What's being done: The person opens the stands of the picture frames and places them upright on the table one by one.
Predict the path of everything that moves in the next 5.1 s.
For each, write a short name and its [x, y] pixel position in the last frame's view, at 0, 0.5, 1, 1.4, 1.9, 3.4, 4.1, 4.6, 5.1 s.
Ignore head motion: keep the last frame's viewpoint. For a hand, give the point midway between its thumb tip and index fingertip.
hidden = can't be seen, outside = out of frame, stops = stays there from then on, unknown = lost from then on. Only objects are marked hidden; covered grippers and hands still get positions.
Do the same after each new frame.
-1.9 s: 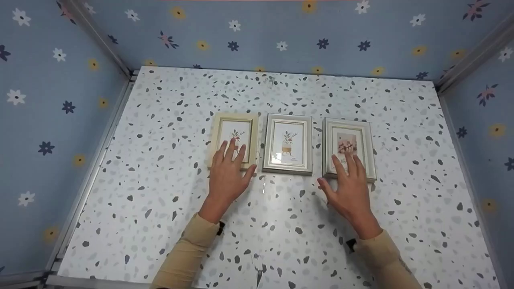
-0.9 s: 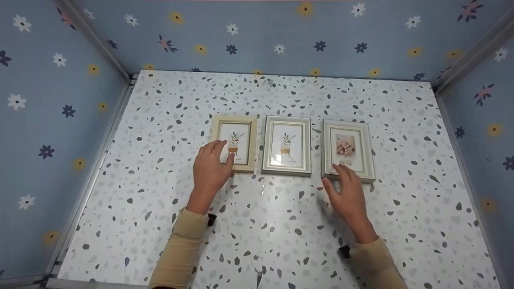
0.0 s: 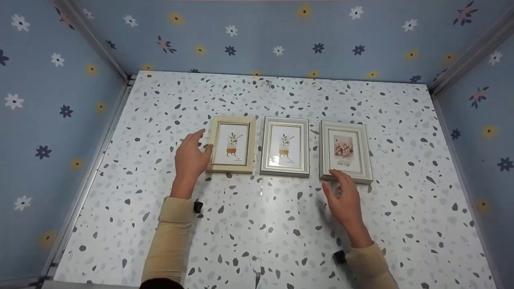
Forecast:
beige wooden picture frame: [231, 144] [231, 144] [231, 144] [231, 144] [232, 144] [231, 145] [233, 145] [241, 148] [256, 159]
left hand: [203, 133] [203, 133] [205, 131] [209, 131] [208, 132] [205, 132] [206, 131] [213, 134] [227, 143]
right hand: [320, 172] [316, 175] [314, 177] [314, 178] [313, 179] [312, 178] [311, 177] stops

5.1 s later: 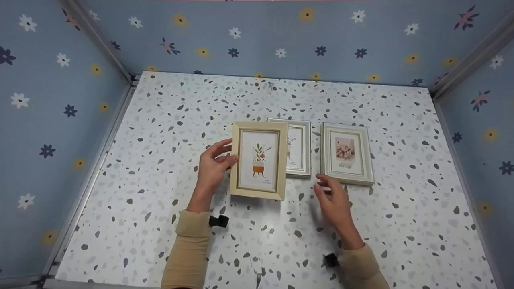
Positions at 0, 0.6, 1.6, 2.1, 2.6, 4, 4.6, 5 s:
beige wooden picture frame: [259, 160] [269, 165] [273, 174] [278, 178] stops
left hand: [230, 144] [242, 147] [259, 151] [267, 153] [267, 152] [262, 154] stops
right hand: [310, 176] [307, 176] [299, 174] [282, 178] [275, 185] [283, 183] [288, 180] [289, 180]

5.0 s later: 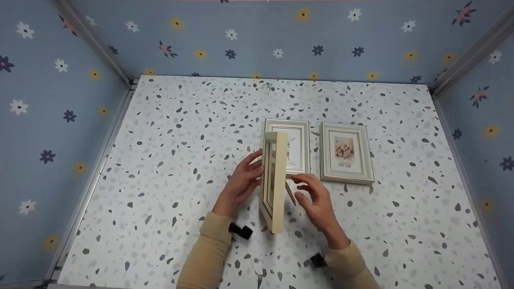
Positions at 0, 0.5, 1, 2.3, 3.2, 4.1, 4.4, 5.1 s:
beige wooden picture frame: [275, 181] [274, 177] [275, 174] [281, 174] [275, 165] [254, 147] [244, 140] [231, 133]
left hand: [260, 155] [256, 155] [254, 155] [251, 156] [243, 152] [222, 138] [214, 132] [203, 126]
right hand: [287, 180] [295, 178] [303, 177] [304, 170] [297, 159] [275, 138] [265, 132] [251, 127]

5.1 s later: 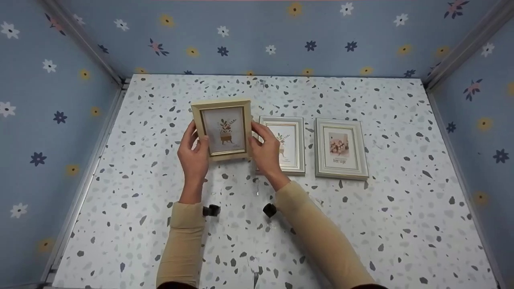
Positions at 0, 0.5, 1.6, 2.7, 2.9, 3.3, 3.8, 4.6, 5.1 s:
beige wooden picture frame: [224, 131] [214, 124] [211, 125] stops
left hand: [195, 125] [188, 118] [185, 124] [195, 141] [208, 143] [231, 145] [250, 142] [257, 140] [256, 140]
right hand: [244, 125] [233, 123] [237, 130] [280, 134] [288, 137] [296, 139] stops

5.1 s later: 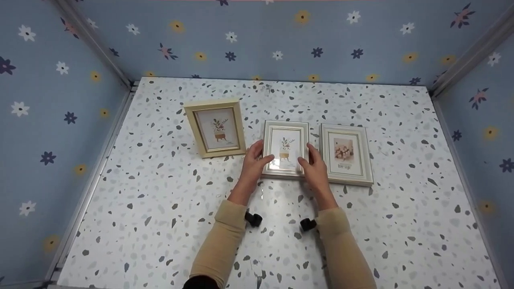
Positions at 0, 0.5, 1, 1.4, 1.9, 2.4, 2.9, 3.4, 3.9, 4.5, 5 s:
silver frame with plant picture: [285, 149] [285, 149] [286, 148] [288, 148] [289, 150] [290, 151] [291, 153] [292, 154] [289, 156] [285, 158] [283, 161]
right hand: [298, 146] [298, 146] [305, 146] [307, 147] [307, 147] [309, 147] [312, 150] [313, 153] [309, 154] [305, 157] [300, 164]

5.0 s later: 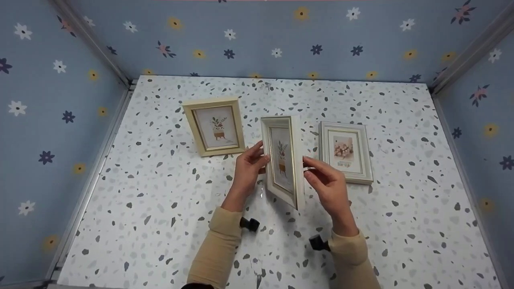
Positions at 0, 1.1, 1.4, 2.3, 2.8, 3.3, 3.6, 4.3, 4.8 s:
silver frame with plant picture: [282, 160] [281, 164] [281, 164] [280, 165] [284, 164] [284, 158] [286, 157] [289, 159] [293, 153]
right hand: [299, 162] [283, 168] [283, 167] [294, 162] [298, 161] [308, 156] [316, 152] [314, 154] [315, 148]

